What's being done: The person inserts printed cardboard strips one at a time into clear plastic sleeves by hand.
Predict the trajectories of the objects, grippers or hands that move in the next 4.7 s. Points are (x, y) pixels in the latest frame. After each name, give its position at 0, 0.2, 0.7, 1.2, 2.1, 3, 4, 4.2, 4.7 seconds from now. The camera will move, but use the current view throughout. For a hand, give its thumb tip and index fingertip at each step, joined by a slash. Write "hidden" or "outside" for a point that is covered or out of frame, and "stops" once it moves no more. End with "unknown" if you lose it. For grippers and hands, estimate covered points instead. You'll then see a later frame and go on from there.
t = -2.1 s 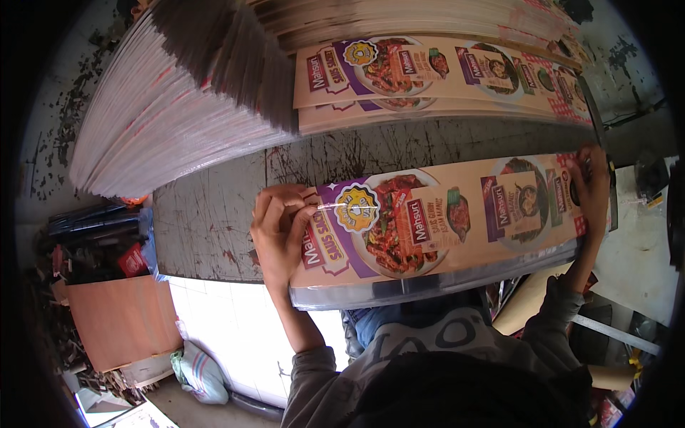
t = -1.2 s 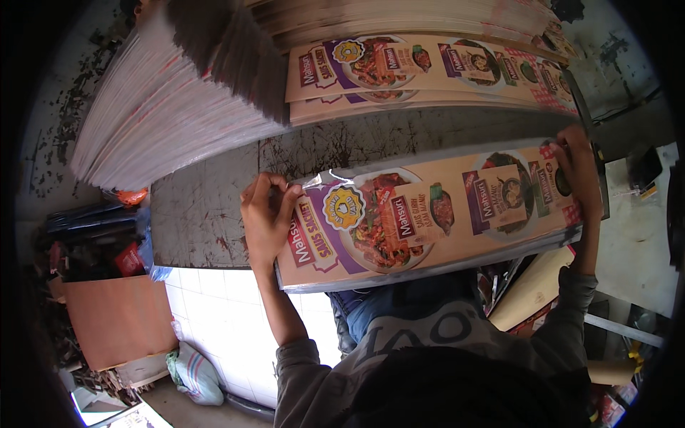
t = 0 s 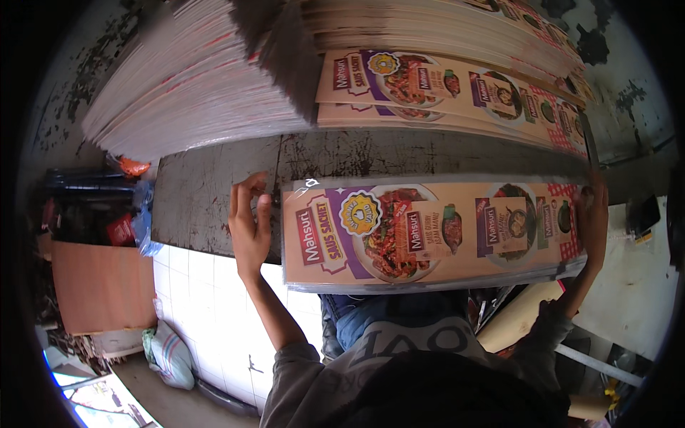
printed Mahsuri cardboard strip: (445, 230) (450, 228) (456, 228) (451, 230) (455, 228) (489, 170) (464, 86) stops
clear plastic sleeve: (445, 230) (450, 228) (456, 228) (451, 230) (455, 228) (489, 170) (464, 86) stops
left hand: (265, 191)/(265, 181) (271, 240)/(275, 219) (287, 234)/(283, 215) (261, 251)/(273, 226) (290, 248)/(286, 222) (380, 287)/(378, 281) (334, 216)/(313, 181) (330, 210)/(308, 175) (318, 212)/(304, 187)
right hand: (580, 193)/(589, 171) (553, 213)/(572, 188) (348, 307)/(350, 231) (589, 218)/(595, 207) (616, 234)/(612, 226) (622, 217)/(614, 192) (554, 83)/(546, 80) (494, 5)/outside (464, 2)/outside

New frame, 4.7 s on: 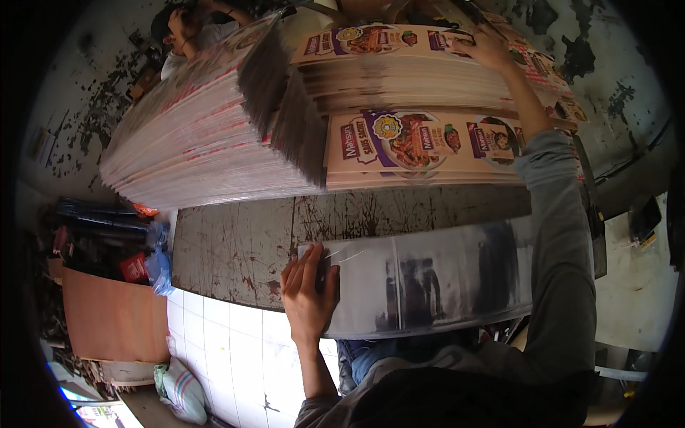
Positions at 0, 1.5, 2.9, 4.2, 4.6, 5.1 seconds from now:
printed Mahsuri cardboard strip: (417, 41) (549, 81) (452, 202) (449, 202) (449, 203) (444, 220)
clear plastic sleeve: (452, 278) (451, 273) (446, 289) (441, 285) (441, 285) (439, 292)
left hand: (329, 269)/(316, 248) (320, 276)/(321, 273) (292, 256)/(278, 239) (290, 254)/(281, 246) stops
right hand: (449, 47)/(468, 30) (575, 72)/(602, 88) (513, 183)/(530, 164) (523, 185)/(540, 166) (523, 186)/(541, 168) (512, 187)/(521, 165)

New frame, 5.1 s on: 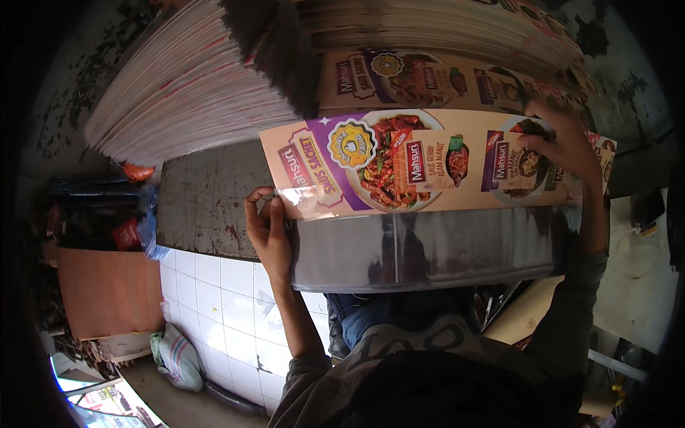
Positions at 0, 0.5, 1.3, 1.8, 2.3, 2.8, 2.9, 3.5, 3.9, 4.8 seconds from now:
printed Mahsuri cardboard strip: (449, 163) (448, 180) (448, 183) (445, 189) (445, 199) (447, 218) (446, 221) (449, 221) stops
clear plastic sleeve: (441, 244) (443, 246) (447, 247) (447, 247) (447, 247) (449, 233) (449, 233) (450, 231) stops
left hand: (274, 199)/(268, 188) (278, 195)/(274, 184) (349, 212)/(332, 155) (347, 199)/(325, 147) (334, 190)/(316, 159) (321, 180)/(309, 175) (318, 181)/(307, 179) (319, 194)/(311, 188) (315, 190)/(310, 187) (308, 185)/(301, 186)
right hand: (524, 137)/(533, 116) (505, 165)/(513, 147) (561, 198)/(571, 156) (562, 191)/(573, 157) (565, 189)/(572, 158) (562, 186)/(576, 167) (561, 186)/(576, 171) (556, 187)/(568, 172) (557, 182)/(567, 178) (576, 171)/(584, 174)

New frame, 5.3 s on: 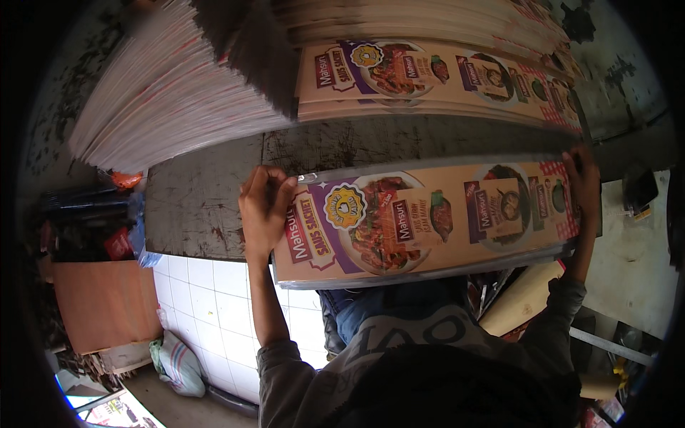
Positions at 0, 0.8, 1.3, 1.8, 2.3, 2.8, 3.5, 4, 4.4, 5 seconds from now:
printed Mahsuri cardboard strip: (439, 216) (443, 215) (463, 224) (453, 87) (439, 67) stops
clear plastic sleeve: (439, 216) (444, 215) (464, 224) (453, 87) (439, 67) stops
printed Mahsuri cardboard strip: hidden hidden hidden hidden hidden outside outside outside (470, 35) (471, 193)
clear plastic sleeve: hidden hidden hidden (438, 218) (438, 218) (438, 218) (438, 218) (438, 218) (438, 218) (442, 257)
left hand: (289, 180)/(284, 183) (272, 220)/(261, 202) (251, 220)/(245, 199) (273, 224)/(276, 210) (263, 225)/(271, 216) (263, 225)/(271, 217) (261, 226)/(270, 217) (288, 205)/(281, 186) (301, 209)/(286, 179) (292, 210)/(297, 187)
right hand: (567, 154)/(573, 155) (604, 184)/(604, 170) (627, 208)/(630, 185) (592, 120)/(589, 113) (564, 76)/(571, 58) (498, 13)/(501, 0) (508, 18)/(516, 5) (522, 29)/(513, 3) (597, 160)/(595, 134) (551, 213)/(561, 167)

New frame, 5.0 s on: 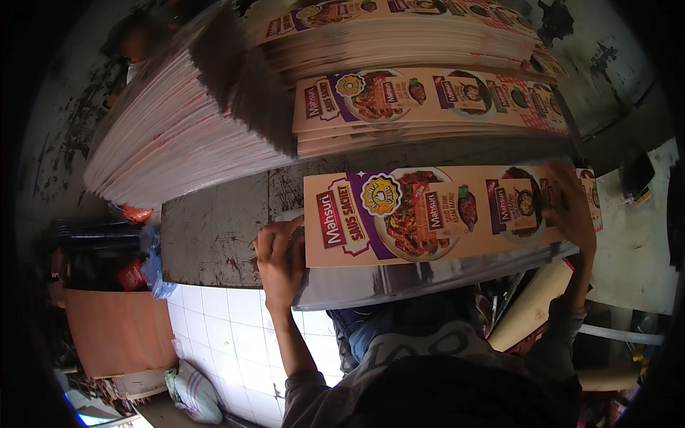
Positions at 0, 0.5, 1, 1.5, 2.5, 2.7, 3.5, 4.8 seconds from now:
printed Mahsuri cardboard strip: (460, 210) (487, 164) (260, 122) (226, 116) (427, 167) stops
clear plastic sleeve: (439, 273) (439, 245) (424, 243) (424, 236) (425, 255) stops
left hand: (298, 240)/(300, 219) (284, 243)/(289, 237) (285, 250)/(291, 246) (287, 248)/(294, 248) (268, 230)/(272, 224) (267, 225)/(271, 223) (267, 225)/(249, 209) (265, 225)/(257, 212)
right hand: (544, 216)/(549, 170) (571, 166)/(588, 157) (398, 98)/(432, 65) (280, 78)/(314, 36) (514, 136)/(527, 126) (522, 141)/(534, 131) (522, 140)/(531, 128) (501, 137)/(519, 117)

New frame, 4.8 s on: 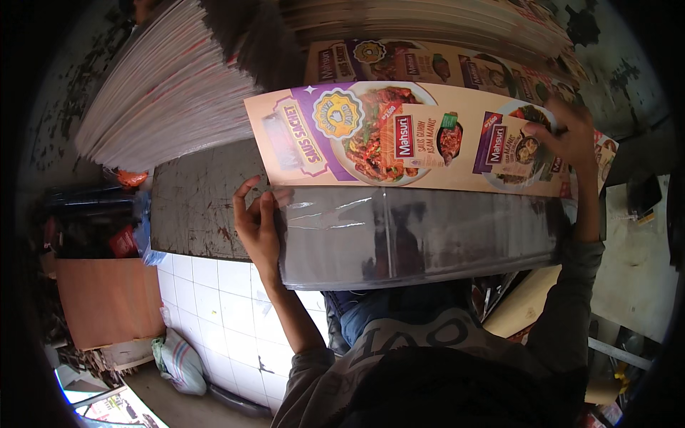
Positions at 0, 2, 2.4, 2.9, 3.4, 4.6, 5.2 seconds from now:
printed Mahsuri cardboard strip: (447, 141) (439, 175) (440, 177) (439, 178) (441, 203) (442, 216) (442, 219)
clear plastic sleeve: (430, 236) (434, 244) (434, 244) (434, 244) (437, 235) (439, 222) (440, 222)
left hand: (264, 193)/(256, 179) (279, 191)/(258, 173) (335, 204)/(323, 149) (328, 195)/(312, 143) (319, 190)/(304, 167) (300, 193)/(290, 190) (298, 185)/(290, 187)
right hand: (524, 128)/(544, 111) (518, 171)/(515, 118) (540, 178)/(549, 139) (541, 176)/(551, 138) (540, 176)/(555, 152) (548, 167)/(561, 164) (550, 162)/(560, 162)

